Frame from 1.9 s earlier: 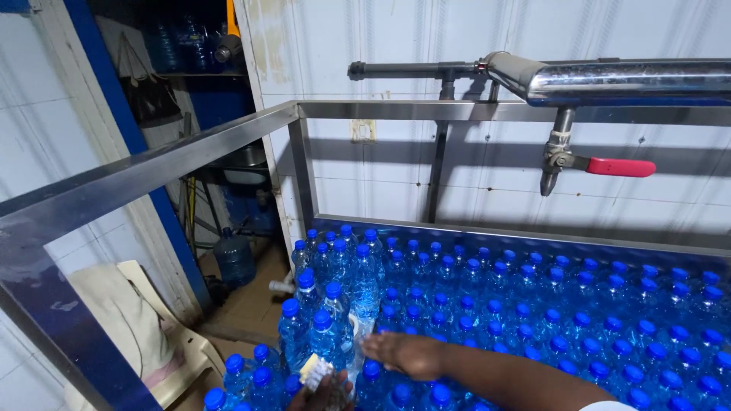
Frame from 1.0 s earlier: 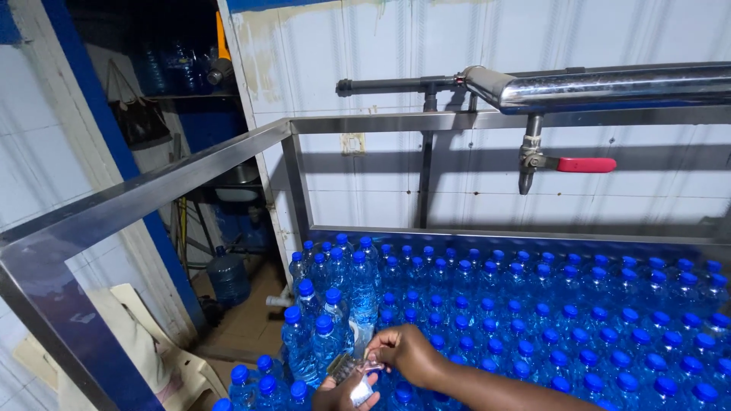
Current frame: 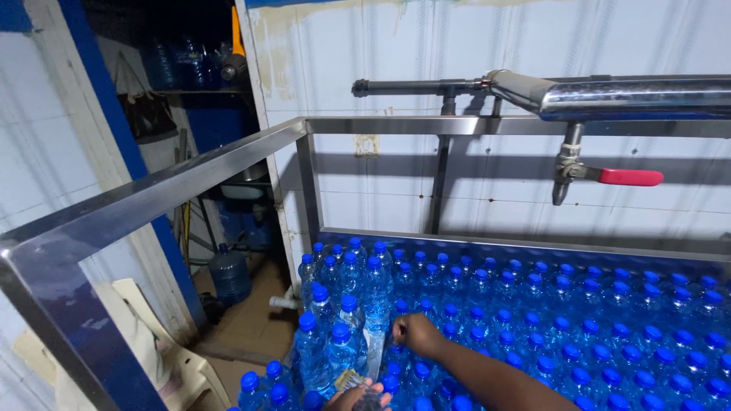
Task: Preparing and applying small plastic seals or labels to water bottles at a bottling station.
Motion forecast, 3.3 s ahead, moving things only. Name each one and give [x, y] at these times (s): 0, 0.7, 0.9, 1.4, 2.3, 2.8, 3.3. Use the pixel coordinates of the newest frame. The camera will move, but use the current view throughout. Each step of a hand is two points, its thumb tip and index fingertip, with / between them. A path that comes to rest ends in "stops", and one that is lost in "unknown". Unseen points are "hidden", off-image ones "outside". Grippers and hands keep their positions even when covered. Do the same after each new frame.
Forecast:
stack of clear plastic seals: [356, 388] [352, 374] [355, 375] [353, 375] [352, 378] [354, 376] [364, 377]
left hand: [362, 377]/[378, 380] [362, 373]/[362, 372] [364, 375]/[364, 372] [364, 373]/[364, 375] [360, 372]/[361, 374] [365, 370]/[356, 368] [375, 370]/[369, 363]
right hand: [395, 339]/[394, 341] [399, 354]/[388, 329] [405, 349]/[386, 325] [397, 341]/[386, 340] [403, 347]/[383, 343] [406, 354]/[381, 331] [376, 362]/[375, 362]

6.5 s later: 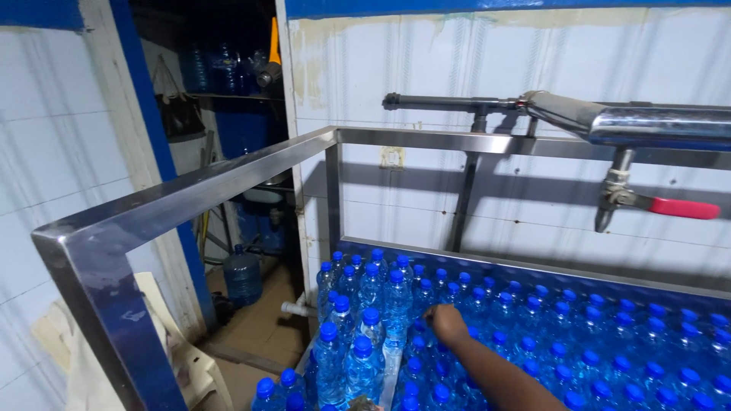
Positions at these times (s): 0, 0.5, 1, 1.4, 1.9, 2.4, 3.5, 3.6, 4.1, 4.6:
single clear plastic seal: hidden hidden hidden hidden hidden hidden hidden hidden outside [447, 359]
right hand: [430, 320]/[420, 318] [422, 314]/[414, 316] [391, 334]/[392, 339] outside/[406, 410] outside outside outside/[414, 369] [426, 382]/[411, 359] outside [449, 359]/[442, 360]

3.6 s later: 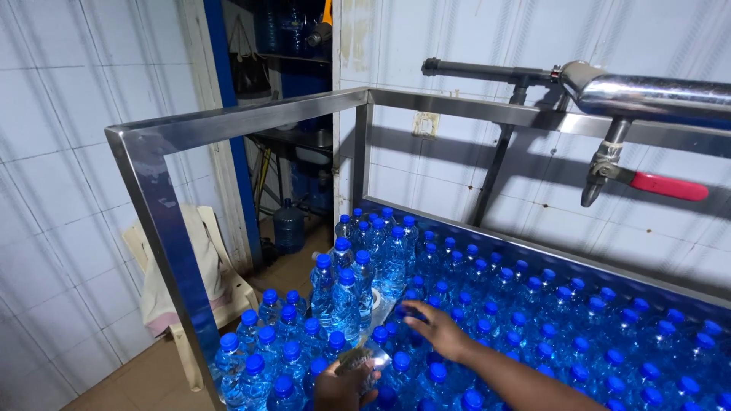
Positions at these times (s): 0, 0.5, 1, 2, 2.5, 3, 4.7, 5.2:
stack of clear plastic seals: [359, 362] [365, 365] [357, 368] [360, 370] [367, 366] outside hidden hidden
single clear plastic seal: hidden [388, 359] [440, 314] hidden hidden hidden hidden hidden
single clear plastic seal: hidden hidden hidden [391, 353] [385, 352] outside [424, 301] hidden
left hand: [370, 362]/[357, 358] [382, 364]/[372, 360] [372, 362]/[368, 360] [371, 365]/[365, 364] [382, 360]/[370, 360] outside unknown
right hand: [404, 317]/[400, 301] [388, 348]/[393, 348] [441, 314]/[434, 314] [385, 368]/[376, 350] [378, 365]/[375, 350] outside [421, 293]/[421, 297] [427, 304]/[421, 280]

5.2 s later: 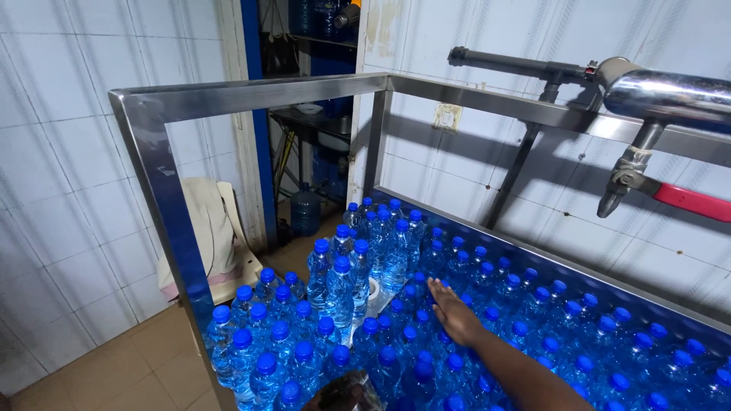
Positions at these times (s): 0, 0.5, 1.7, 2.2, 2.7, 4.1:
stack of clear plastic seals: hidden [343, 384] hidden hidden [320, 401] [360, 392]
right hand: [431, 303]/[427, 278] [388, 317]/[382, 319] [466, 285]/[467, 288] [460, 282]/[461, 286] [443, 287]/[440, 285] [384, 369]/[381, 381]

